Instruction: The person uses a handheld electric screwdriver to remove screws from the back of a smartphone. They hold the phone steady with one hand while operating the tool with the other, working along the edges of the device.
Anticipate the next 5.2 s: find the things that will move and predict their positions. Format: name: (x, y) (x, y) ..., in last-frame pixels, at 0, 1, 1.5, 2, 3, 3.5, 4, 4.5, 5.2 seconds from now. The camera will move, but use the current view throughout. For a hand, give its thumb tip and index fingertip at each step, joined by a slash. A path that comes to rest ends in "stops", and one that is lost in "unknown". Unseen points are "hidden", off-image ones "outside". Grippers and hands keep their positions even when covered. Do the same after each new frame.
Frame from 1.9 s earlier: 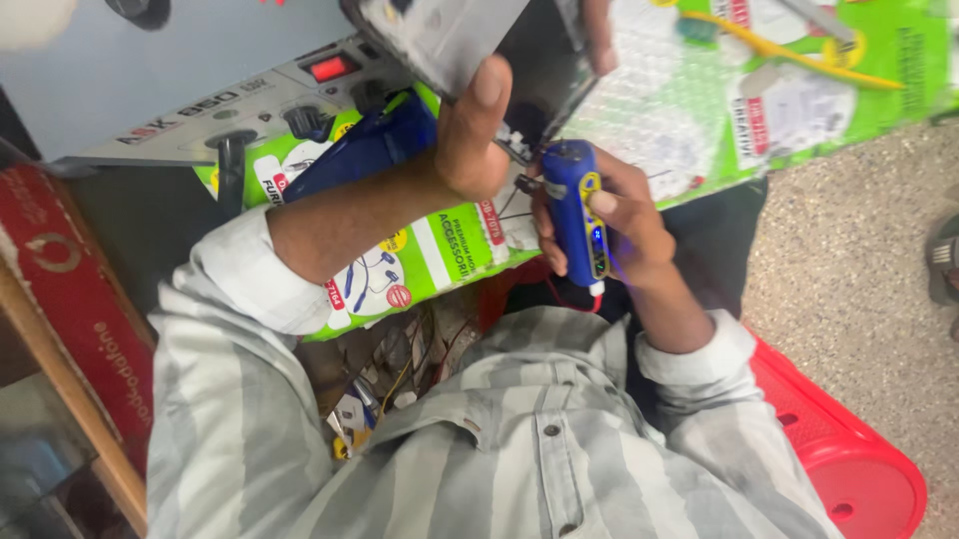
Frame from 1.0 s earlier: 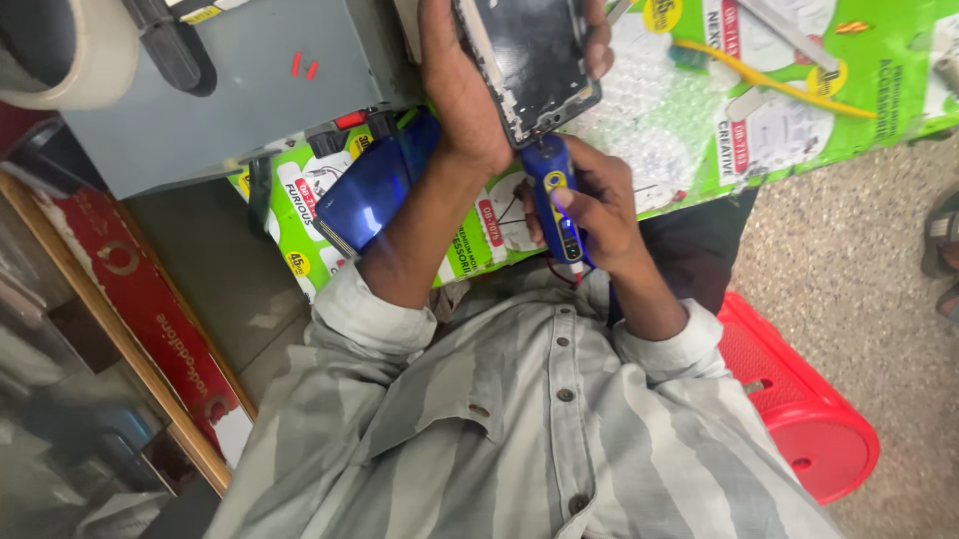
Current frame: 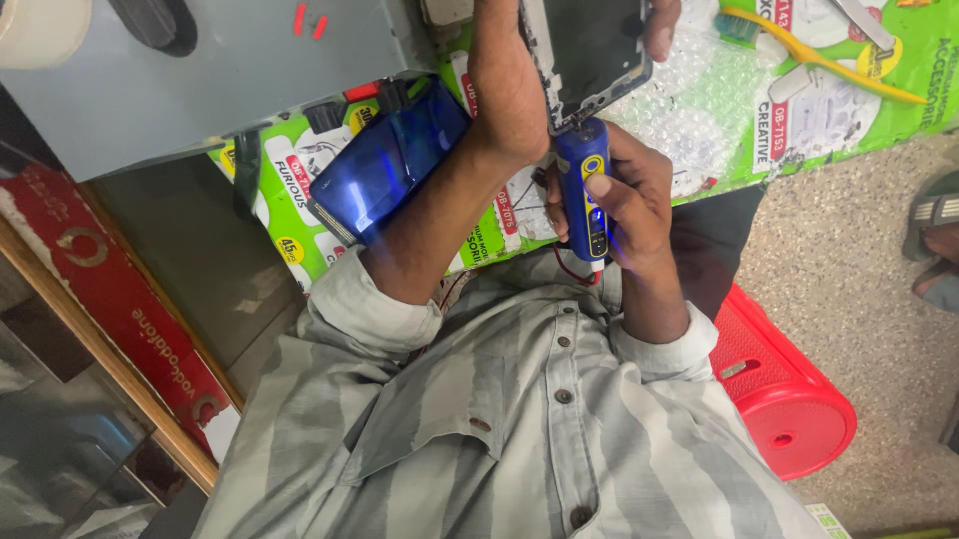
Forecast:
opened smartphone frame: (587, 45) (570, 66) hidden hidden (600, 71) (617, 62) (617, 71) (607, 79) (616, 80)
blue and yellow electric screwdriver: (586, 190) (578, 189) (591, 186) (633, 180) (652, 158) (655, 159) (666, 159) (673, 166) (694, 177)
right hand: (597, 181)/(564, 159) (584, 179)/(555, 147) (605, 175)/(567, 149) (613, 162)/(647, 122) (590, 132)/(648, 120) (605, 140)/(655, 121) (609, 146)/(659, 127) (621, 150)/(670, 123) (644, 172)/(688, 136)

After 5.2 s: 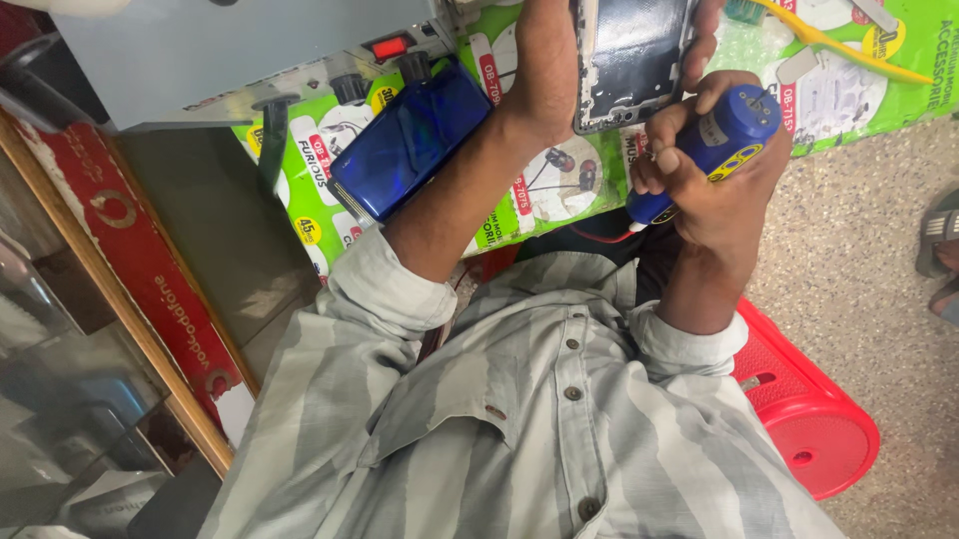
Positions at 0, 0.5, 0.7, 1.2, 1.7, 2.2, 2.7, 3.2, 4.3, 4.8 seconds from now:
opened smartphone frame: (634, 51) (623, 48) (622, 48) (621, 51) (621, 50) (621, 48) (634, 52) (646, 55) (602, 43) (604, 38)
blue and yellow electric screwdriver: (707, 153) (795, 138) (799, 128) (782, 126) (780, 127) (682, 183) (646, 181) (649, 169) (663, 180) (621, 172)
left hand: outside/(695, 24) outside/(685, 8) outside/(682, 16) outside/(680, 19) outside/(679, 20) outside/(679, 8) outside/(688, 11) outside/(692, 21) outside/(653, 12) outside
right hand: (658, 147)/(702, 113) (763, 90)/(814, 76) (771, 79)/(823, 66) (756, 76)/(803, 64) (771, 68)/(809, 61) (636, 133)/(686, 142) (601, 136)/(641, 140) (608, 144)/(649, 129) (608, 161)/(651, 141) (609, 167)/(592, 117)

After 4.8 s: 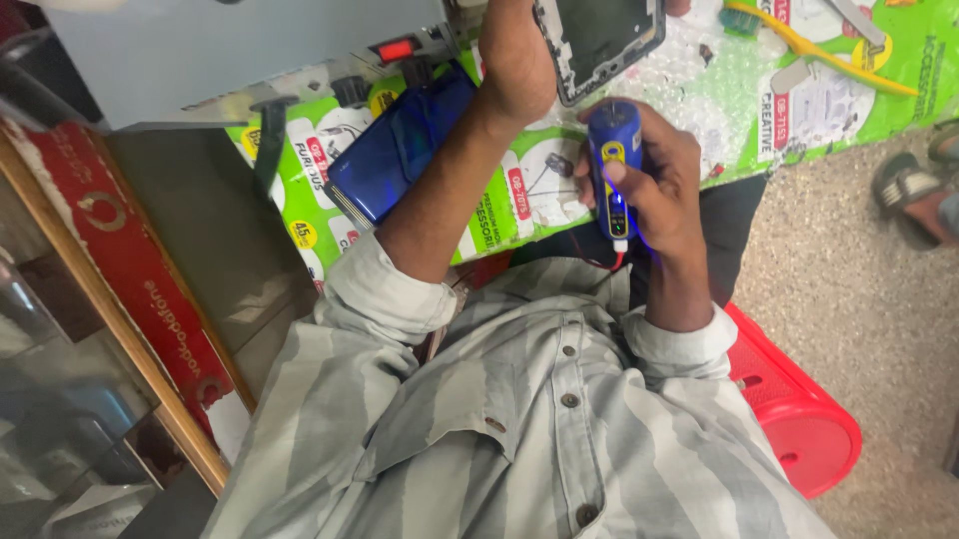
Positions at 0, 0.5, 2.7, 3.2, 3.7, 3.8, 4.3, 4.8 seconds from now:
right hand: (605, 166)/(587, 116) (585, 167)/(574, 128) (580, 164)/(570, 125) (589, 157)/(579, 123) (597, 153)/(585, 116) (611, 144)/(595, 111) (602, 149)/(591, 117) (601, 154)/(592, 122)

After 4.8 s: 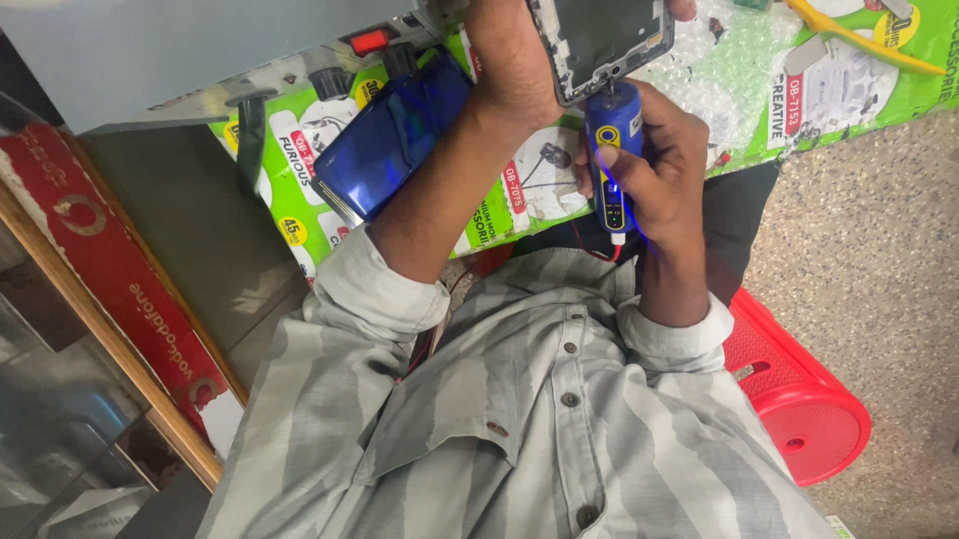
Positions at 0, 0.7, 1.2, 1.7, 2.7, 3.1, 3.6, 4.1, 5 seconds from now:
right hand: (604, 150)/(595, 116) (613, 145)/(601, 112) (602, 155)/(590, 115) (605, 154)/(596, 120) (610, 156)/(597, 116) (628, 145)/(612, 105) (628, 149)/(615, 119) (625, 151)/(611, 113) (622, 150)/(609, 111)

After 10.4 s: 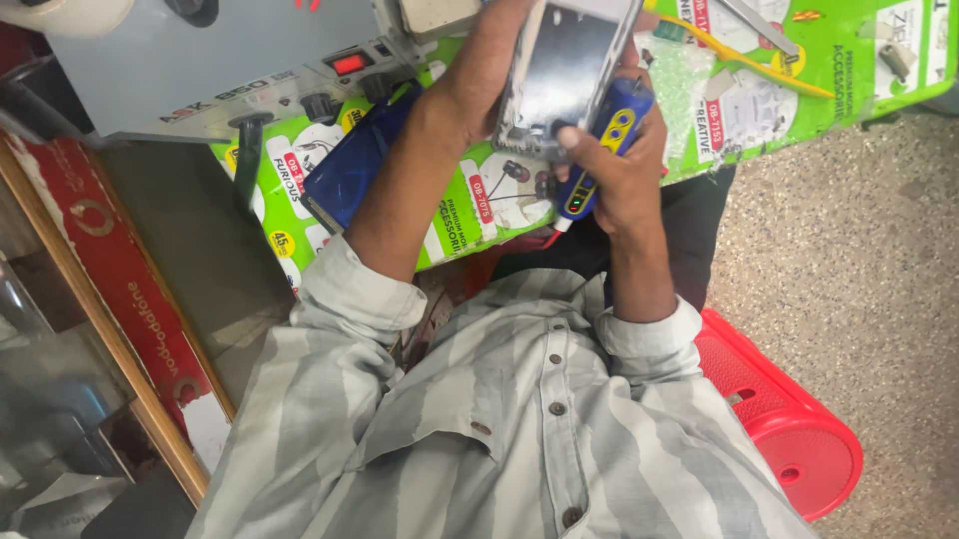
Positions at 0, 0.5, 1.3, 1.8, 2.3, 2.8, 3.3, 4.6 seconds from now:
opened smartphone frame: (563, 67) (641, 44) (594, 34) (606, 37) (604, 37) (598, 36) hidden (599, 36)
blue and yellow electric screwdriver: (602, 150) (618, 138) (556, 158) (557, 153) stops
left hand: outside/(615, 23) (604, 50)/(619, 28) (548, 16)/(560, 16) (564, 25)/(572, 20) (559, 24)/(569, 19) (556, 23)/(568, 21) unknown
right hand: (569, 132)/(598, 78) (616, 95)/(644, 62) (539, 153)/(535, 114) (540, 148)/(539, 109) (542, 143)/(543, 104) (537, 148)/(536, 115) (541, 144)/(543, 100) (542, 142)/(544, 97)

